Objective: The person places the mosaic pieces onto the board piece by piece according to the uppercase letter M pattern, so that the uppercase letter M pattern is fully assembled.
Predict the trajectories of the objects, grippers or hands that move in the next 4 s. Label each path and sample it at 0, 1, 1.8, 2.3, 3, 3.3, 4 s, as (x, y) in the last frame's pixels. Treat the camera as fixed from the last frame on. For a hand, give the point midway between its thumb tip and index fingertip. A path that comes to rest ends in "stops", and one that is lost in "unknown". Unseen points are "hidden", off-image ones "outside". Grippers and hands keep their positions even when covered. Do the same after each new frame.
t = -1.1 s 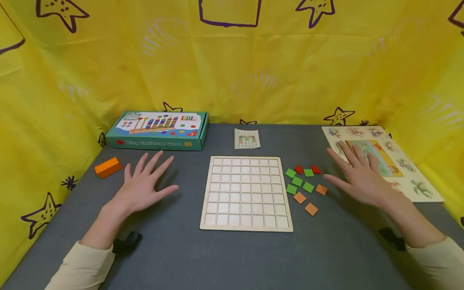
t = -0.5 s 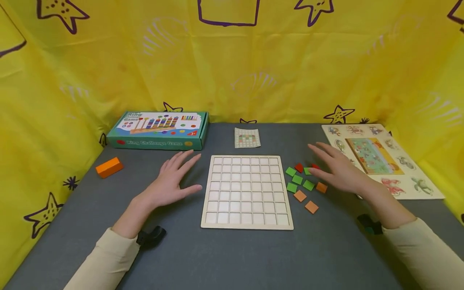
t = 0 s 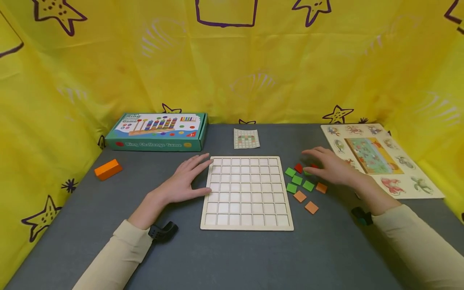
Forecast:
red quarter-circle mosaic piece: (298, 168) (298, 168) (298, 168) (297, 167) (298, 164) (296, 162) (282, 162)
right hand: (301, 162) (311, 165) (302, 168) (297, 169) (295, 166) (294, 166) (280, 165)

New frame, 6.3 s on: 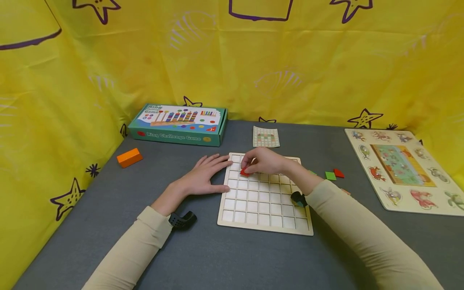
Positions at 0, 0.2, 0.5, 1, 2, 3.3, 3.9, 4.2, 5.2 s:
green square mosaic piece: (312, 174) (312, 174) (312, 174) (312, 174) (312, 174) (312, 174) (311, 174) (312, 174) (299, 167)
right hand: (241, 172) (240, 174) (240, 175) (241, 173) (280, 165) (307, 174) (306, 174) (307, 173) (294, 165)

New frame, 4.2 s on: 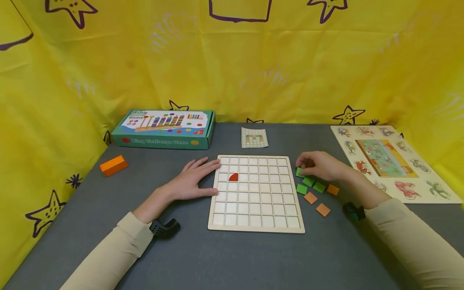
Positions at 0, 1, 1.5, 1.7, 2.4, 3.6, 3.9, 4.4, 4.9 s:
green square mosaic piece: (300, 172) (287, 166) (266, 168) (260, 169) (244, 174) stops
right hand: (296, 171) (283, 164) (261, 167) (257, 168) (240, 172) (241, 175) (245, 173) (262, 170) (280, 170)

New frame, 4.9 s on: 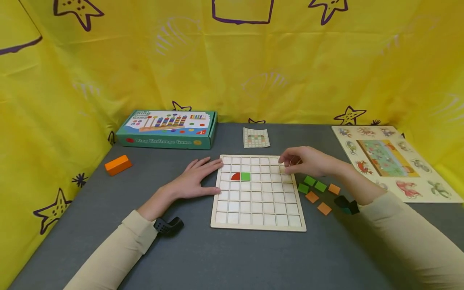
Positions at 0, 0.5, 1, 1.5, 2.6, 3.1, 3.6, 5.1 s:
orange square mosaic piece: (312, 197) (312, 197) (312, 197) (312, 197) (311, 198) (312, 198) (313, 194) (259, 174)
right hand: (281, 169) (295, 176) (304, 188) (310, 196) (309, 200) (310, 203) (309, 195) (256, 174)

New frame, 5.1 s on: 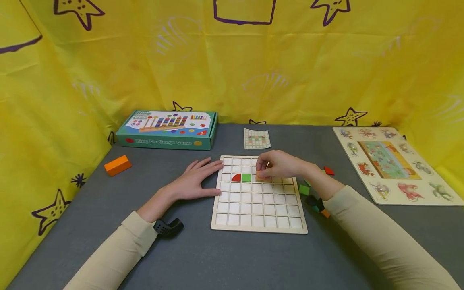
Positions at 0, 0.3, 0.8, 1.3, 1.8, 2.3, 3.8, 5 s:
right hand: (257, 175) (254, 176) (252, 179) (252, 180) (253, 179) (263, 175) (299, 187) (299, 192)

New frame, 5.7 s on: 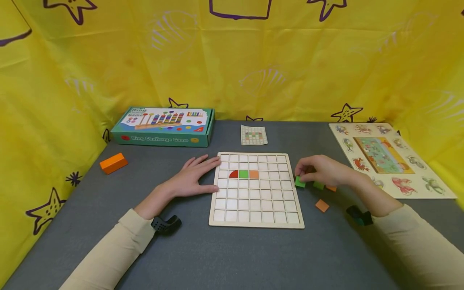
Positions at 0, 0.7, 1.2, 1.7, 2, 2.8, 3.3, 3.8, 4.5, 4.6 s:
green square mosaic piece: (299, 182) (276, 174) (264, 173) stops
right hand: (297, 180) (273, 171) (261, 171) (260, 174) (261, 175) (279, 168) (293, 167) (305, 167) (324, 165) (325, 165)

